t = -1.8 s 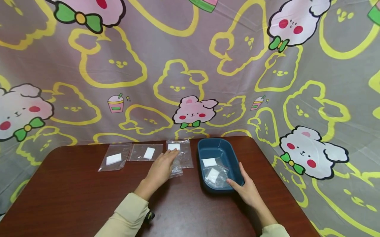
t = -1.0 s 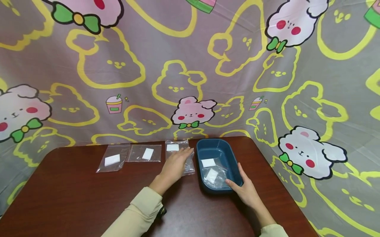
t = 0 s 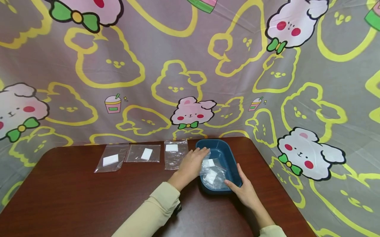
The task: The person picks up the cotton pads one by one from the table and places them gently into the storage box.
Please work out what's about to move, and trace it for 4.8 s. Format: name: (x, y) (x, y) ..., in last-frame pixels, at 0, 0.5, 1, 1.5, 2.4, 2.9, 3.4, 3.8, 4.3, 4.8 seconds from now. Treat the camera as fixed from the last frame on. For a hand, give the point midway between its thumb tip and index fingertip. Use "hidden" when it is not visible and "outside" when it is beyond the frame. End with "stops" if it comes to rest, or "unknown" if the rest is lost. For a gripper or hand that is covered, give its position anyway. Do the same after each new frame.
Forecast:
clear bag with white cotton pad: (205, 166) (210, 169) (213, 169) (215, 169) (217, 174) (216, 175) (212, 173) stops

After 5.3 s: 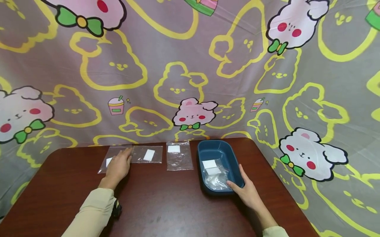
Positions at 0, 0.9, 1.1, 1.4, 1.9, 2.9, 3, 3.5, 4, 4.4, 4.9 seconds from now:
clear bag with white cotton pad: (113, 157) (113, 157) (113, 157) (113, 157) (115, 157) (115, 156) (115, 156) (116, 155) (116, 153) (115, 149) (112, 148)
left hand: (131, 152) (120, 155) (119, 156) (119, 157) (120, 158) (118, 158) (118, 158) (118, 157) (116, 154) (116, 150) (112, 149)

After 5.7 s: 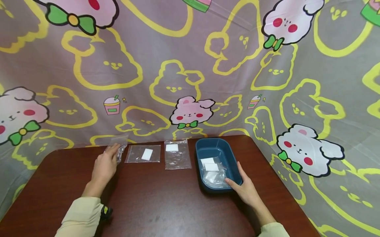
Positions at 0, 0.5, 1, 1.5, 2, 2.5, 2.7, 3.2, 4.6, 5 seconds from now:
clear bag with white cotton pad: (116, 149) (129, 149) (149, 148) (174, 147) (199, 147) (213, 150) (215, 151) (217, 152) (214, 168) (214, 168)
left hand: (117, 148) (131, 148) (150, 147) (176, 148) (200, 150) (212, 155) (215, 155) (216, 155) (209, 154) (186, 152)

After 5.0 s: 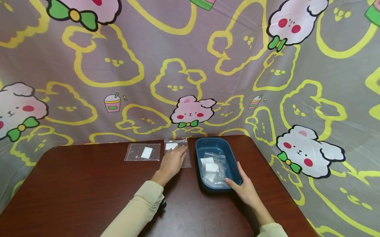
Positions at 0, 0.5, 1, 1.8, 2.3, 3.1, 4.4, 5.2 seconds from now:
clear bag with white cotton pad: (143, 152) (143, 152) (143, 152) (141, 152) (141, 152) (139, 153) (140, 156) (144, 161)
left hand: (186, 151) (160, 150) (151, 151) (149, 151) (148, 152) (144, 153) (144, 155) (149, 162)

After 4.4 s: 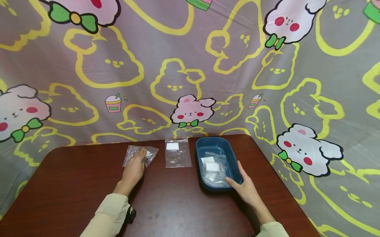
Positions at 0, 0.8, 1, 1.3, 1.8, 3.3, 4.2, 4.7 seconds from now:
clear bag with white cotton pad: (140, 155) (145, 160) (145, 161) (146, 163) (154, 163) (192, 154) (211, 153) (214, 153)
left hand: (145, 155) (149, 161) (150, 163) (151, 166) (158, 166) (195, 159) (214, 155) (218, 156)

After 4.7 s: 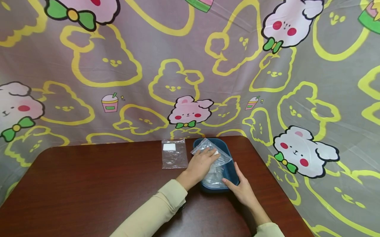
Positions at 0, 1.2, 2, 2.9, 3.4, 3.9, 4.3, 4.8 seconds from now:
clear bag with white cotton pad: (211, 154) (213, 167) (210, 163) stops
left hand: (216, 157) (212, 158) (188, 153) (179, 152) (178, 153) (178, 153) (177, 153) (175, 156)

